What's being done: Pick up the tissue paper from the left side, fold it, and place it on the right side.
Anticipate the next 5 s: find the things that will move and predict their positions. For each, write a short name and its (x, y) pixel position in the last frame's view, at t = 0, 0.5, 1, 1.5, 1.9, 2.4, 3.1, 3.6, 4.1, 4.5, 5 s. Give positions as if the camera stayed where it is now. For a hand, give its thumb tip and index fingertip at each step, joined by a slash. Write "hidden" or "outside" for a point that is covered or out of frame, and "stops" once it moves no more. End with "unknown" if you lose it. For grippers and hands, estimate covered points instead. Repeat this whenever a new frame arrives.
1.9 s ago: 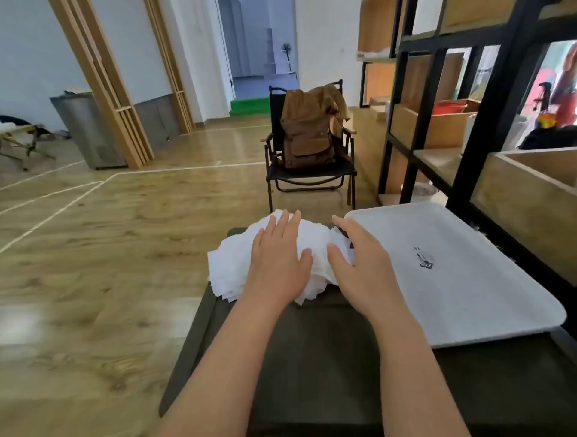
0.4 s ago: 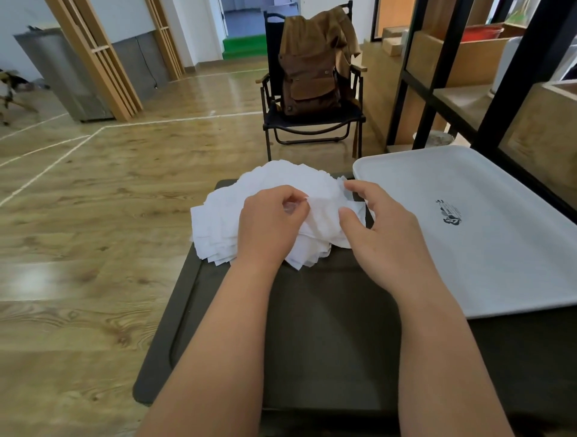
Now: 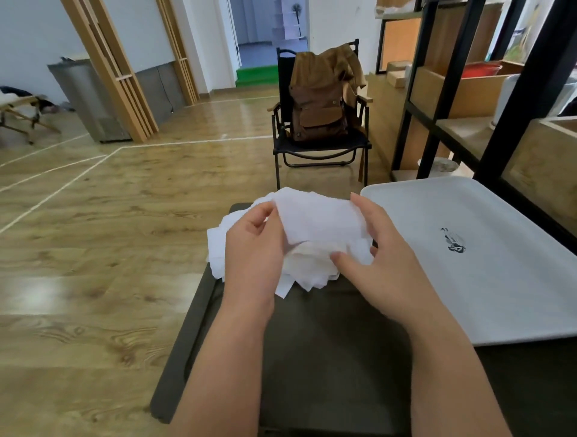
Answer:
plain white tissue: (317, 221) (300, 276) (319, 297) (313, 290) (318, 300) (322, 296) (327, 364) (324, 368) stops
white tissue with pink print: hidden hidden hidden hidden hidden hidden hidden hidden (302, 226) (307, 229) (284, 270)
left hand: (280, 208)/(296, 207) (272, 243)/(281, 260) (285, 258)/(288, 283) (305, 282)/(314, 254) (307, 277)/(304, 256) (299, 266)/(297, 266) (296, 330)/(280, 310) (285, 245)/(286, 218) (295, 244)/(288, 215) (297, 242)/(303, 200) (253, 238)/(267, 247)
right hand: (328, 248)/(349, 190) (347, 240)/(330, 249) (348, 241)/(353, 227) (333, 288)/(325, 244) (334, 275)/(341, 245) (338, 262)/(348, 266) (356, 317)/(363, 307) (335, 276)/(342, 263) (328, 277)/(332, 264) (330, 278)/(332, 266) (330, 250)/(323, 248)

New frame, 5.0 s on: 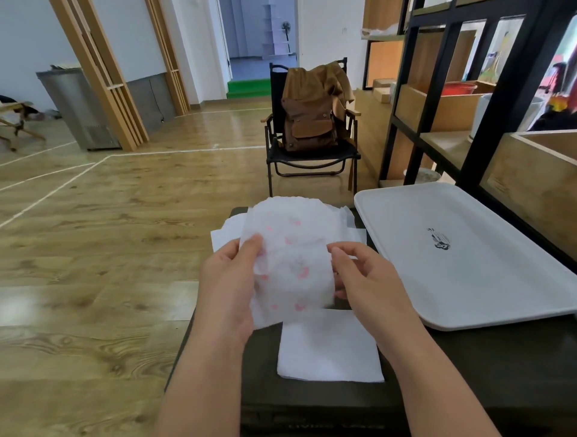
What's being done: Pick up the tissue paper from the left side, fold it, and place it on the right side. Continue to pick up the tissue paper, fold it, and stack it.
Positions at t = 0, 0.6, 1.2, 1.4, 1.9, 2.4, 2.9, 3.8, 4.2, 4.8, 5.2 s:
white tissue with pink print: (291, 263) (317, 279) (322, 317) (329, 345) (334, 344) (334, 344) (334, 344) (334, 344) (334, 344) hidden hidden
plain white tissue: hidden hidden hidden hidden hidden (317, 238) (321, 246) (320, 275) (328, 277) (333, 343) (333, 345)
left hand: (260, 236)/(273, 243) (301, 266)/(297, 244) (302, 263)/(315, 259) (298, 306)/(303, 293) (310, 253)/(313, 222) (304, 265)/(315, 241) (306, 237)/(312, 242) (290, 255)/(296, 245) (294, 254)/(294, 254) (289, 282)/(291, 281) (308, 258)/(306, 226)
right hand: (332, 246)/(325, 244) (325, 256)/(326, 234) (341, 274)/(345, 274) (347, 305)/(348, 308) (339, 285)/(349, 276) (339, 283)/(347, 276) (339, 275)/(347, 271) (330, 258)/(337, 241) (344, 253)/(348, 260) (353, 292)/(362, 300) (345, 277)/(354, 277)

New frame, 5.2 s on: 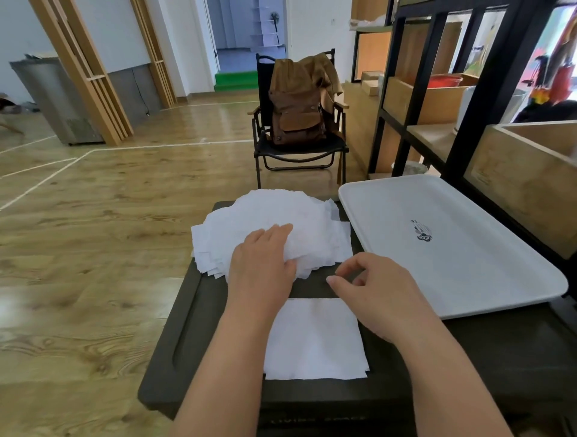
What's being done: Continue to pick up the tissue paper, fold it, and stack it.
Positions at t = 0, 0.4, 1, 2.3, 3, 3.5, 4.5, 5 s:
white tissue with pink print: hidden (304, 238) (278, 277) (321, 256) (293, 291) (308, 328) (312, 339) (312, 339)
plain white tissue: hidden hidden hidden hidden hidden hidden (294, 235) (284, 253)
left hand: (289, 253)/(288, 220) (289, 224)/(287, 250) (250, 230)/(265, 229) (296, 251)/(298, 252) (286, 259)/(292, 262) (276, 279)/(276, 295) (284, 255)/(290, 251) (238, 218)/(260, 220)
right hand: (326, 271)/(335, 271) (327, 263)/(333, 264) (329, 225)/(329, 220) (345, 216)/(360, 182) (323, 248)/(314, 232) (331, 281)/(332, 294) (327, 269)/(332, 273) (317, 238)/(319, 227)

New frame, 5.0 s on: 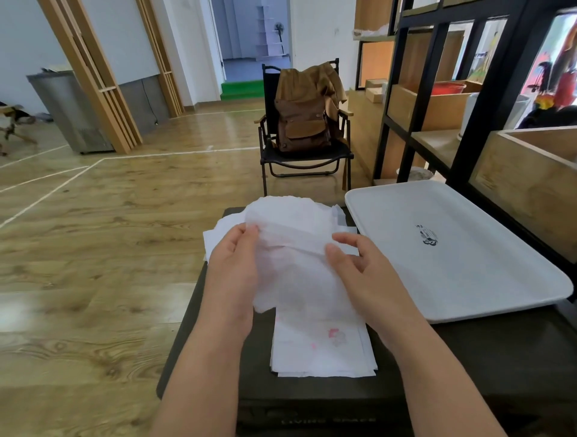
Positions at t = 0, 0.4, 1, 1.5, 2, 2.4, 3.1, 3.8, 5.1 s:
plain white tissue: (294, 257) (307, 266) (305, 274) (325, 325) (321, 335) (321, 335) (321, 335) (321, 335) hidden
white tissue with pink print: hidden hidden hidden hidden hidden hidden (303, 275) (305, 293) (320, 343)
left hand: (251, 223)/(272, 225) (275, 241)/(280, 224) (287, 255)/(291, 254) (281, 282)/(295, 275) (276, 253)/(281, 252) (288, 250)/(291, 235) (269, 239)/(282, 240) (285, 256)/(285, 245) (274, 282)/(270, 265)
right hand: (327, 241)/(328, 231) (329, 249)/(329, 230) (331, 251)/(333, 253) (344, 281)/(347, 290) (347, 280)/(350, 278) (337, 273)/(337, 269) (316, 246)/(334, 225) (326, 259)/(328, 244) (340, 295)/(345, 290)

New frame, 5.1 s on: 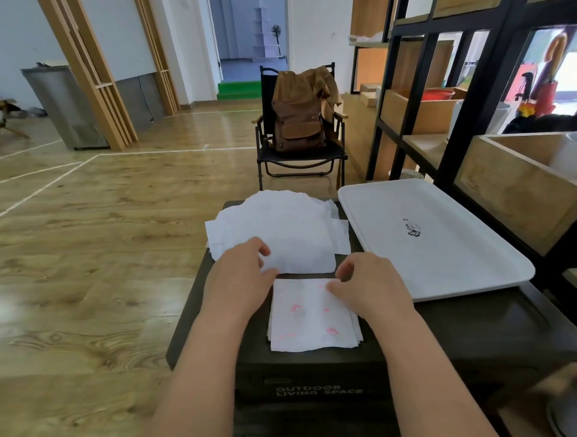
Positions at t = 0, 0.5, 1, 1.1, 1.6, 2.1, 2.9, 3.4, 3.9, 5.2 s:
plain white tissue: (298, 241) (305, 244) (293, 229) (298, 238) (308, 249) (311, 256) (315, 313) stops
plain white tissue: hidden hidden hidden hidden hidden hidden hidden hidden (309, 228) (288, 248)
left hand: (272, 266)/(268, 250) (288, 250)/(290, 248) (259, 215)/(274, 211) (257, 213)/(274, 209) (279, 233)/(266, 203) (283, 238)/(285, 235) (285, 279)/(282, 282) (285, 247)/(299, 204) (297, 237)/(299, 216) (262, 212)/(275, 217)
right hand: (332, 278)/(336, 274) (329, 265)/(332, 263) (322, 221)/(322, 215) (335, 211)/(332, 208) (329, 236)/(332, 212) (329, 230)/(332, 231) (333, 282)/(330, 263) (327, 261)/(327, 254) (327, 258)/(328, 254) (303, 242)/(329, 208)

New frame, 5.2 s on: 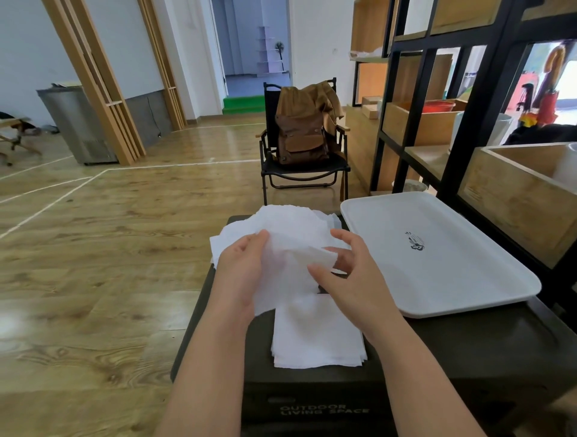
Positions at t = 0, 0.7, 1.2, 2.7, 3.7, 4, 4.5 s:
plain white tissue: (290, 266) (286, 276) (305, 263) (322, 338) stops
white tissue with pink print: hidden hidden hidden (321, 248) (305, 274) (299, 286) (314, 274)
left hand: (265, 229)/(277, 233) (272, 254)/(280, 240) (278, 239)/(278, 238) (303, 244)/(309, 241) (272, 238)/(284, 225) (288, 256)/(290, 249) (289, 235)/(284, 228)
right hand: (305, 258)/(331, 224) (312, 266)/(310, 256) (332, 238)/(328, 244) (340, 268)/(342, 262) (331, 245)/(338, 227) (323, 262)/(319, 251) (344, 228)/(337, 236)

